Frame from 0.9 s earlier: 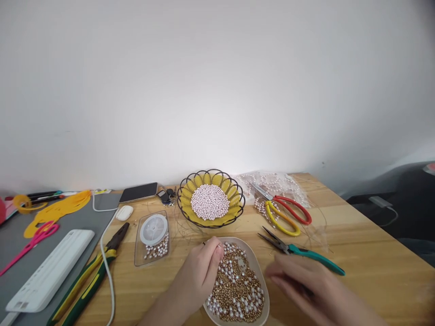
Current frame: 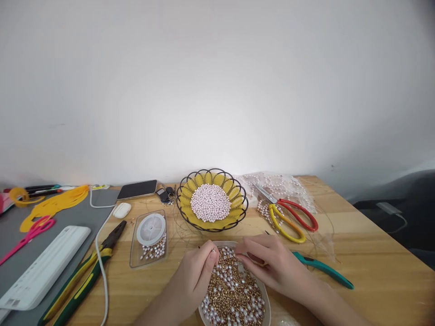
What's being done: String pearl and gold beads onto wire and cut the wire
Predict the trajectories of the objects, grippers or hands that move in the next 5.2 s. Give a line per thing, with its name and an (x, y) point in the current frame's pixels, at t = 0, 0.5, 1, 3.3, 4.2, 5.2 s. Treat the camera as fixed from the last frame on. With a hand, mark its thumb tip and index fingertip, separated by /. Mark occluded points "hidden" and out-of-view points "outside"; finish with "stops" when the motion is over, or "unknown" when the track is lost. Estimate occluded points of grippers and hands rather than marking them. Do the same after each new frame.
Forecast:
red and yellow handled scissors: (286, 213) (286, 213) (286, 213) hidden (282, 277) (281, 278)
beaded wire: (218, 251) (225, 252) (229, 252) (215, 262) stops
left hand: (216, 249)/(214, 270) (222, 254)/(223, 271) (223, 257)/(226, 272) (211, 262)/(220, 274) (214, 267)/(221, 278) (215, 267)/(221, 284)

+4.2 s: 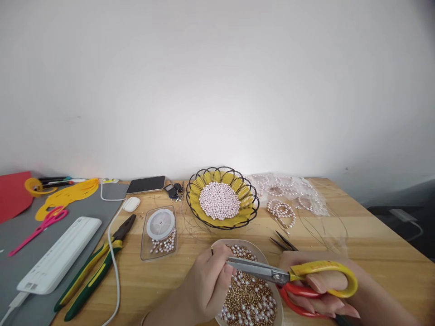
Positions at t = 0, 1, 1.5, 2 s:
red and yellow handled scissors: (296, 279) (293, 279) (307, 221) (286, 208)
beaded wire: (228, 263) (228, 261) (228, 258) (230, 253)
left hand: (228, 265)/(234, 276) (229, 265)/(234, 282) (228, 258)/(232, 279) (231, 254)/(232, 277)
right hand: (308, 282)/(315, 311) (310, 292)/(305, 304) (308, 209)/(294, 237) (287, 207)/(287, 208)

